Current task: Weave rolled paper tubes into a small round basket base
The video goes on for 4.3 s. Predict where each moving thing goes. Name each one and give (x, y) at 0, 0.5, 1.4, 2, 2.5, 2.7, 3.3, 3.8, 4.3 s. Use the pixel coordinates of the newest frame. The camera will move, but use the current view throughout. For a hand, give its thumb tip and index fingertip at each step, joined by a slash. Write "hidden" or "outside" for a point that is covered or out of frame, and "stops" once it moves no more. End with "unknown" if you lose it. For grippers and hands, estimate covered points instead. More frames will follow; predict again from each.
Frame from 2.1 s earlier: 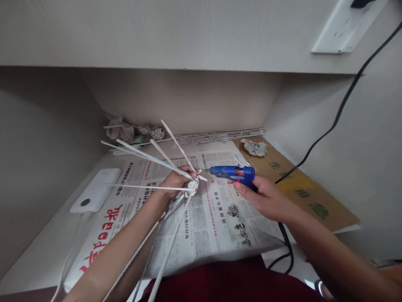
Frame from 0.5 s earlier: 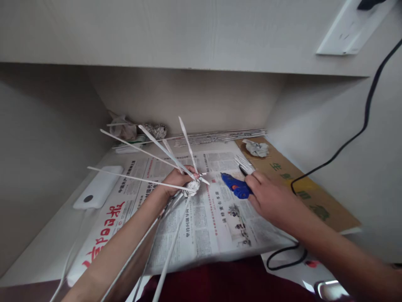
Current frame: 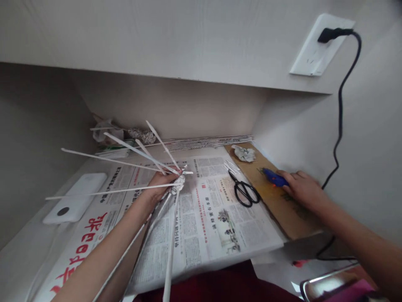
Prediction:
woven paper base with spokes: (178, 183) (174, 177) (173, 174) (179, 182) (169, 171) (165, 169) (163, 175) (158, 175) (160, 177)
rolled paper tube: hidden hidden (156, 145) (174, 150) (211, 155) (216, 159) (206, 148) (205, 143) (207, 144)
left hand: (184, 174)/(180, 173) (177, 169)/(173, 169) (176, 163)/(173, 166) (183, 171)/(179, 172) (171, 160)/(168, 161) (164, 157)/(163, 159) (165, 162)/(162, 163) stops

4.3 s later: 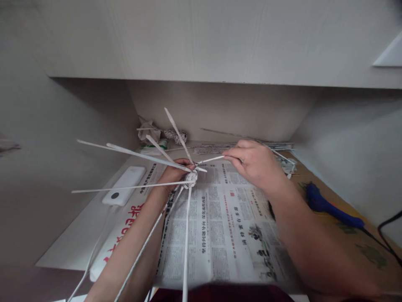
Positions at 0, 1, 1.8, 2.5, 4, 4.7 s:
woven paper base with spokes: (191, 179) (192, 180) (199, 187) (195, 186) (190, 181) (190, 182)
rolled paper tube: (245, 151) (247, 154) (254, 181) (255, 184) (235, 138) hidden
left hand: (197, 167)/(193, 166) (200, 169)/(196, 168) (209, 178)/(205, 177) (203, 177)/(200, 176) (200, 172)/(195, 171) unknown
right hand: (227, 156)/(222, 156) (220, 161)/(217, 164) (207, 176)/(209, 179) (208, 176)/(211, 178) (200, 171)/(196, 169) (197, 175)/(192, 175)

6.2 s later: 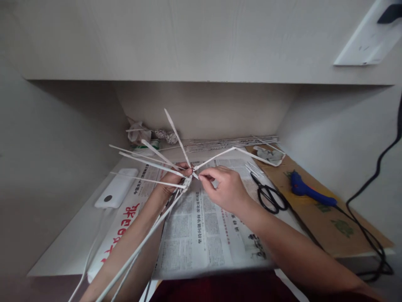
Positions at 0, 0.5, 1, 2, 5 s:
woven paper base with spokes: (187, 182) (186, 181) (186, 180) (189, 183) (174, 170)
blue hot glue gun: (303, 188) (301, 186) (285, 187) (230, 190) (297, 182)
rolled paper tube: (235, 148) (231, 145) (228, 142) (237, 149) (211, 125)
right hand: (204, 177)/(200, 179) (303, 191)/(300, 182) unknown

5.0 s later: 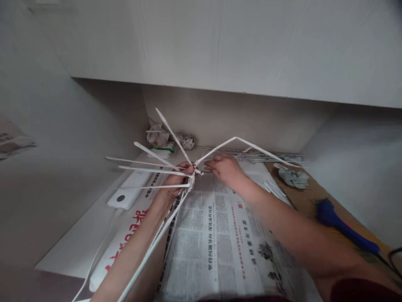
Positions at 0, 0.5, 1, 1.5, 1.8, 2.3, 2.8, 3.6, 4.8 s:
woven paper base with spokes: (190, 180) (193, 181) (196, 183) (198, 184) (201, 186) (203, 189) (205, 190) (208, 193) (209, 194)
rolled paper tube: (237, 138) (238, 141) (244, 147) (247, 152) (253, 157) (258, 162) (261, 163) (263, 169) (264, 172)
rolled paper tube with red print: hidden (244, 181) (246, 183) (247, 188) (246, 190) (245, 192) (246, 192) (252, 197) (252, 198)
left hand: (196, 168)/(193, 169) (200, 168)/(192, 168) (204, 169)/(198, 170) (206, 171)/(200, 170) (209, 174)/(203, 173) (213, 178)/(206, 177) (214, 178)/(208, 177) (217, 181)/(211, 180) (219, 183)/(212, 180)

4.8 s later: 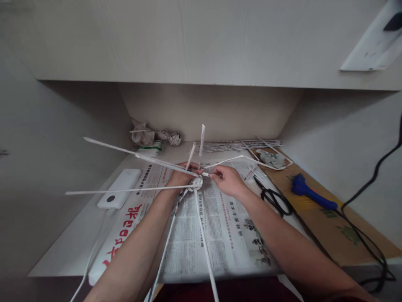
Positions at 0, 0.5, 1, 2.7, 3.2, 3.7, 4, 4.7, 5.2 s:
woven paper base with spokes: (197, 183) (199, 185) (195, 182) (190, 180) (187, 178) (182, 178) (177, 177) (177, 183) (180, 193)
rolled paper tube: (242, 156) (243, 155) (239, 162) (257, 147) (249, 142) (249, 144) (245, 143) (234, 147) (234, 157)
rolled paper tube with red print: (236, 180) (242, 184) (239, 181) (247, 164) (250, 163) (243, 154) (240, 154) (237, 158) (241, 163)
left hand: (205, 171)/(199, 170) (206, 173)/(201, 172) (198, 175)/(195, 172) (196, 171)/(190, 170) (192, 171)/(187, 171) (182, 173)/(180, 172) (177, 172)/(174, 171) (179, 176)/(174, 178) (182, 183)/(177, 183)
right hand: (209, 174)/(212, 179) (207, 175)/(211, 180) (193, 185)/(194, 176) (259, 139)/(258, 143) (288, 126)/(288, 128) unknown

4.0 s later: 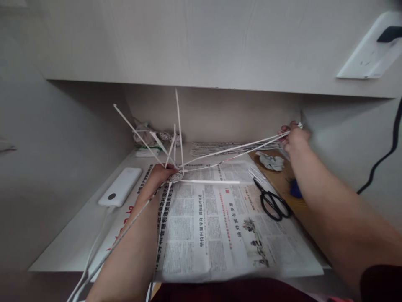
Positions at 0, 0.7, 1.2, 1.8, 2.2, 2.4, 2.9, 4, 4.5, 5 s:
woven paper base with spokes: (177, 177) (177, 183) (180, 193) (185, 194) (185, 193) (185, 193) (184, 194) (183, 193) (185, 192) (207, 177)
rolled paper tube: (245, 145) (234, 149) (234, 158) (241, 162) (238, 163) (238, 169) (240, 175) (244, 186) (247, 186) (259, 170)
rolled paper tube with red print: (240, 155) (237, 160) (241, 164) (246, 164) (249, 163) (250, 162) (250, 162) (247, 163) (250, 161) (265, 157)
left hand: (178, 172)/(175, 171) (179, 176)/(174, 177) (182, 183)/(177, 183) (189, 184)/(184, 182) (188, 185)/(184, 181) (188, 185)/(185, 181) (188, 184)/(185, 181) (183, 178)/(180, 181) (184, 176)/(181, 178) (190, 182)/(189, 178)
right hand: (290, 122)/(290, 122) (252, 142)/(254, 153) (183, 183)/(183, 185) (194, 176)/(197, 173) (214, 161)/(213, 167) (198, 170)/(201, 173) (190, 179)/(189, 186) (184, 186)/(185, 189) (187, 184)/(188, 185) (209, 171)/(211, 171)

